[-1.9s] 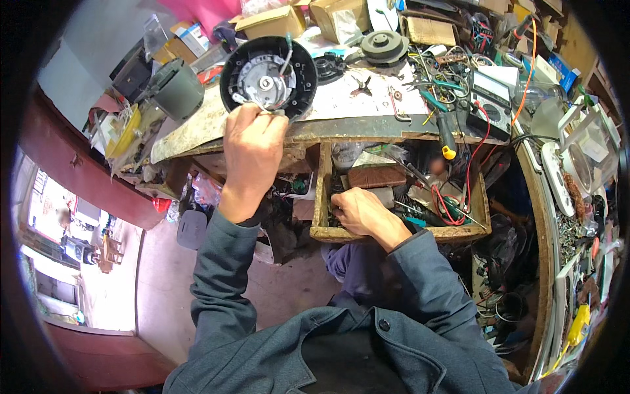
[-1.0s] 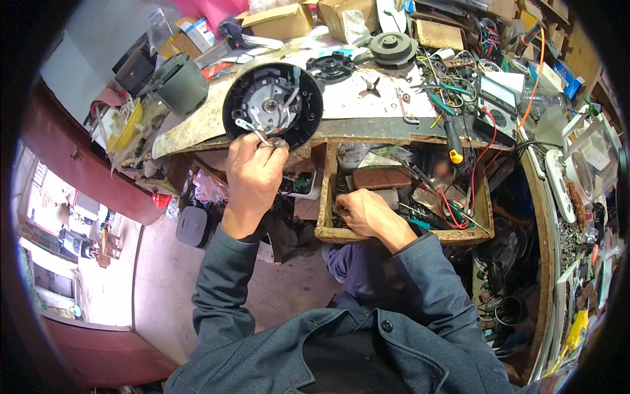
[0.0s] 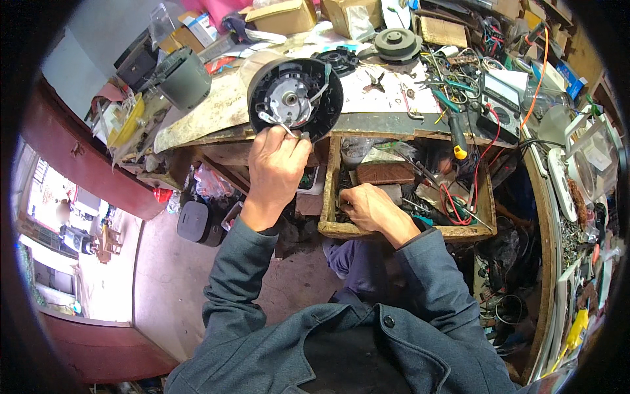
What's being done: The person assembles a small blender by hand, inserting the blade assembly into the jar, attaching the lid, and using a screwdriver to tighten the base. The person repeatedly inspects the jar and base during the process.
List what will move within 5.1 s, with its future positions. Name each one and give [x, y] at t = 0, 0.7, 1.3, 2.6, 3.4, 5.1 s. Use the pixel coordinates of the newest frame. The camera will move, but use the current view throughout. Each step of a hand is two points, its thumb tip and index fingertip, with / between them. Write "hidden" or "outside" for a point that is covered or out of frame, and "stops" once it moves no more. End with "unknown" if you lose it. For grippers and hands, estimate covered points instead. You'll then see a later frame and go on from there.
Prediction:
clear blender jar with black base: [291, 98] [298, 95] [304, 93] [306, 88] [311, 89] [311, 91]
left hand: [304, 145]/[304, 145] [316, 146]/[318, 142] [326, 147]/[324, 148] [337, 155]/[344, 146] [303, 101]/[294, 65] [305, 106]/[296, 68]

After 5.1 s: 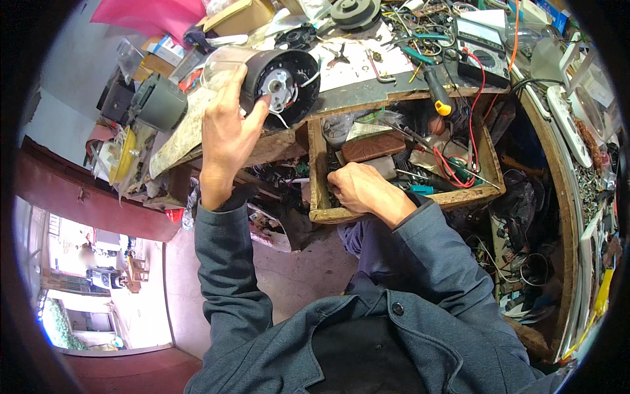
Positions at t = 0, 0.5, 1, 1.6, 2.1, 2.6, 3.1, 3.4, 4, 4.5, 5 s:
left hand: [263, 100]/[244, 66] [274, 117]/[241, 64] [282, 117]/[242, 64] [279, 109]/[241, 65] [265, 101]/[237, 70] [263, 99]/[237, 70] [262, 95]/[252, 70] [258, 97]/[246, 88] [260, 96]/[266, 70] [257, 95]/[262, 81] [261, 95]/[260, 92]

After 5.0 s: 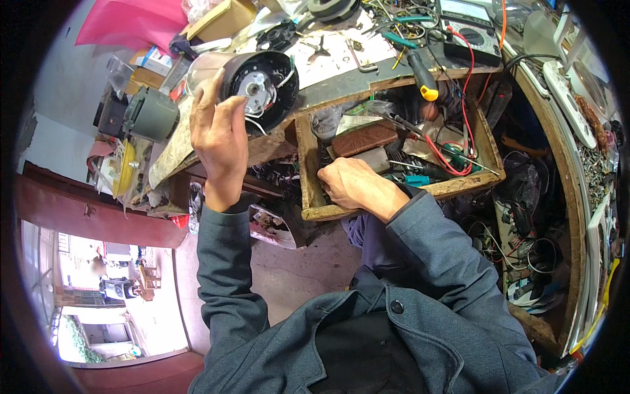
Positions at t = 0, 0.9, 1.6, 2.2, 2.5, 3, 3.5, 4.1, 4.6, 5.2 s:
left hand: [240, 100]/[239, 97] [230, 159]/[225, 142] [245, 99]/[222, 71] [249, 97]/[222, 69] [245, 98]/[221, 69] [243, 94]/[222, 68] [244, 91]/[222, 69] [243, 92]/[222, 70] [243, 93]/[221, 71] [192, 77]/[189, 76]

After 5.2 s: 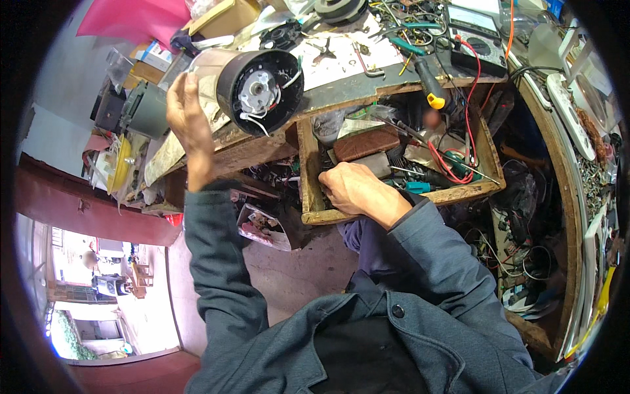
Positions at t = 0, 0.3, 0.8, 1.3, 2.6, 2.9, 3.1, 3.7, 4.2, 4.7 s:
clear blender jar with black base: [248, 86] [245, 88] [238, 87] [220, 92] [337, 114] [340, 120] [335, 123] stops
left hand: [192, 75]/[188, 73] [181, 75]/[188, 76] [182, 74]/[179, 78] [157, 82]/[150, 91] [357, 190]/[337, 178] [373, 193]/[363, 184] [371, 187]/[364, 188] [368, 182]/[366, 190] [368, 190]/[360, 190] [368, 197]/[356, 193]
right hand: [330, 189]/[333, 187] [328, 191]/[330, 187] [329, 189]/[330, 185] [313, 165]/[312, 148] [390, 112]/[353, 116] [308, 153]/[314, 141] [279, 174]/[287, 177] [276, 180]/[284, 194] [279, 189]/[286, 199] [280, 197]/[287, 210]

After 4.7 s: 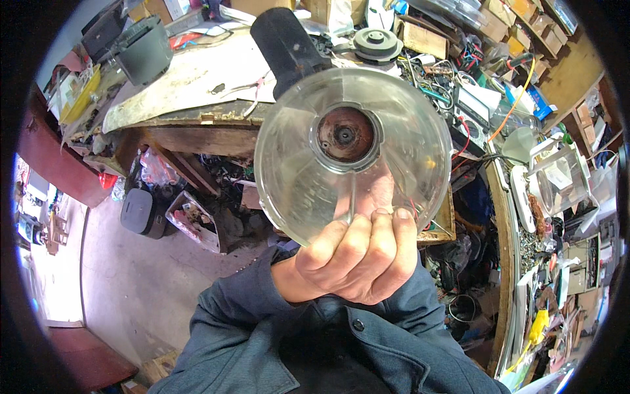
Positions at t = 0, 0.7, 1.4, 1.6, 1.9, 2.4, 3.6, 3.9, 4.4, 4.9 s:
clear blender jar with black base: [349, 148] [348, 148] [344, 136] [337, 119] [311, 70] [319, 80] [262, 66] [259, 69] [256, 72] [279, 68]
left hand: [391, 219]/[396, 214] [398, 221]/[397, 217] [400, 201]/[397, 199] [400, 184]/[395, 178] [377, 123]/[359, 94] [335, 21]/[297, 6] [217, 0]/[211, 10] [218, 11]/[217, 19] [210, 27]/[211, 40] [265, 45]/[246, 25]
right hand: [337, 199]/[350, 213] [351, 208]/[350, 222] [333, 180]/[356, 184] [391, 170]/[366, 153] [379, 150]/[348, 130] [354, 161]/[341, 134] [329, 159]/[321, 151] [324, 166]/[315, 156] [323, 169]/[313, 160] [317, 170]/[310, 162]

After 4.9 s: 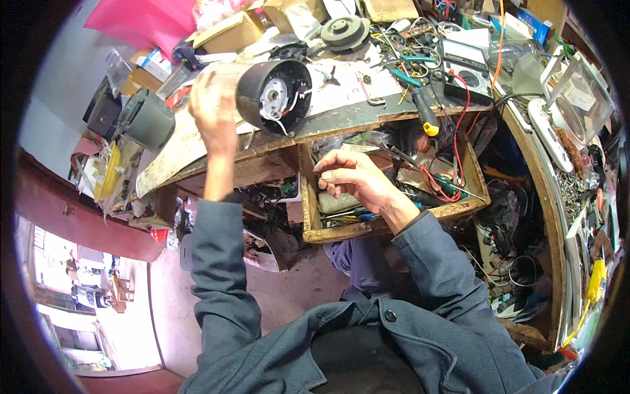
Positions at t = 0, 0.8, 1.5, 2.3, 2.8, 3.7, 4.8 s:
clear blender jar with black base: [260, 95] [247, 99] stops
left hand: [237, 82]/[215, 70] [235, 112]/[219, 83] [238, 110]/[219, 86] [235, 111]/[218, 83] [238, 116]/[216, 87] [241, 124]/[212, 93] [233, 111]/[214, 93]
right hand: [325, 176]/[318, 170] [317, 206]/[315, 200] [323, 220]/[320, 210] [326, 224]/[324, 212] stops

